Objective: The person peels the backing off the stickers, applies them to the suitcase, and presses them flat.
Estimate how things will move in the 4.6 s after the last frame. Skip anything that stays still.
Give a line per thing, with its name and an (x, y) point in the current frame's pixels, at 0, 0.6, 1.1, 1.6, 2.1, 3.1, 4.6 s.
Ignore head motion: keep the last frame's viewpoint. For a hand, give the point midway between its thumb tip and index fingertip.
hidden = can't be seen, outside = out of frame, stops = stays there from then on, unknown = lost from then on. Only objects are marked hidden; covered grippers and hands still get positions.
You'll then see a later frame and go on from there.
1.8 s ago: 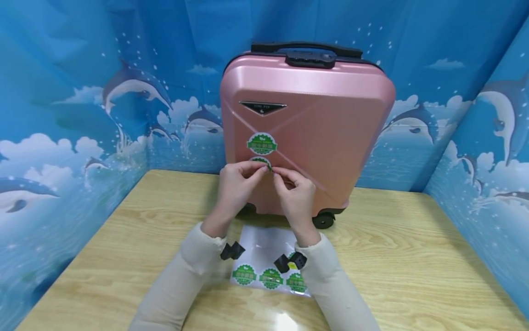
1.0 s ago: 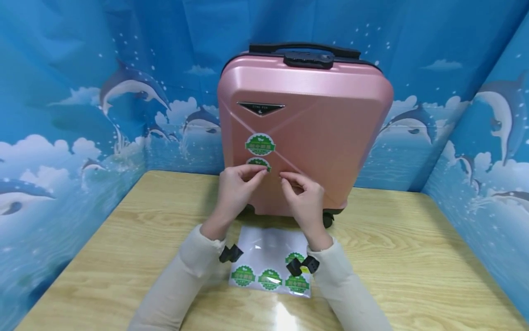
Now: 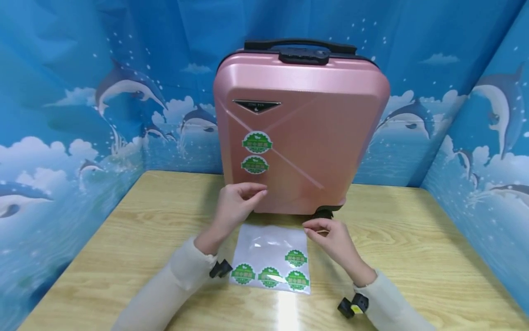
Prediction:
left hand: (265, 191) (276, 213) (286, 232) (289, 238) (297, 254) (299, 258) (296, 263)
right hand: (303, 228) (309, 248) (306, 251) (304, 255) (304, 253) (308, 248) (303, 260)

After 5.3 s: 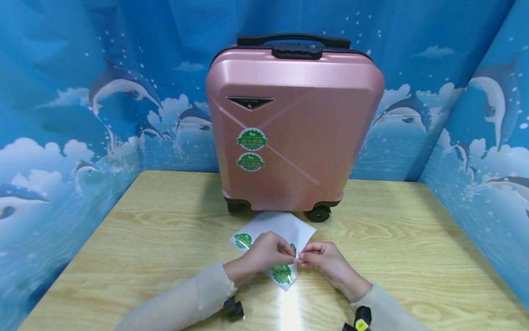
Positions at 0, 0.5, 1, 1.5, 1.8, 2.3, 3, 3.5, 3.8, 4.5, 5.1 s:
white sticker backing sheet: (274, 247) (274, 247) (274, 247) (273, 246) (273, 245) (274, 244) (270, 250) (271, 254) (272, 254) (271, 258) (269, 258)
round green sticker: (290, 252) (290, 252) (291, 251) (291, 249) (292, 247) (292, 246) (289, 247) (286, 248) (284, 246) (286, 244) (285, 239)
left hand: (294, 261) (294, 260) (294, 261) (289, 259) (287, 255) (288, 248) (287, 244) (284, 242) (282, 241) (278, 235) (277, 232)
right hand: (300, 257) (300, 255) (301, 255) (300, 254) (302, 253) (304, 251) (304, 252) (305, 254) (306, 253) (308, 254) (307, 241)

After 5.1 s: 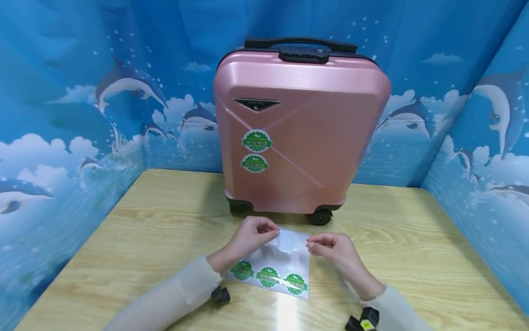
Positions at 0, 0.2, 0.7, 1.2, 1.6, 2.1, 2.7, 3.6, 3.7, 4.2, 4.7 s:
round green sticker: (287, 241) (288, 240) (286, 236) (287, 232) (286, 229) (284, 223) (284, 222) (283, 220) (283, 220) (281, 216) (272, 208)
left hand: (279, 234) (278, 232) (280, 228) (279, 224) (281, 224) (286, 230) (280, 225) (272, 222) (272, 222) (269, 219) (260, 210)
right hand: (309, 244) (301, 241) (290, 238) (289, 230) (287, 228) (287, 226) (292, 225) (293, 224) (292, 224) (291, 219) (283, 213)

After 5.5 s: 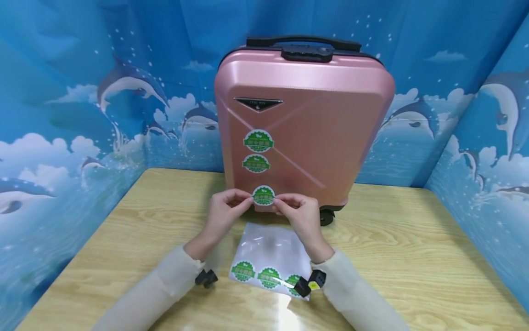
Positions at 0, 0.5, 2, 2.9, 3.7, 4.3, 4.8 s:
round green sticker: (264, 196) (258, 191) (254, 186) stops
left hand: (251, 199) (246, 195) (241, 188) stops
right hand: (273, 200) (268, 196) (264, 189) stops

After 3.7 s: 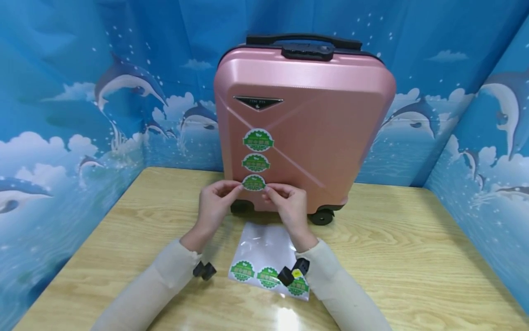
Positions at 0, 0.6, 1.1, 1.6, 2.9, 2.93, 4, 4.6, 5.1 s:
left hand: (241, 185) (242, 186) (242, 185) (242, 183) (241, 184) (241, 184) (249, 185) (256, 182) (259, 182)

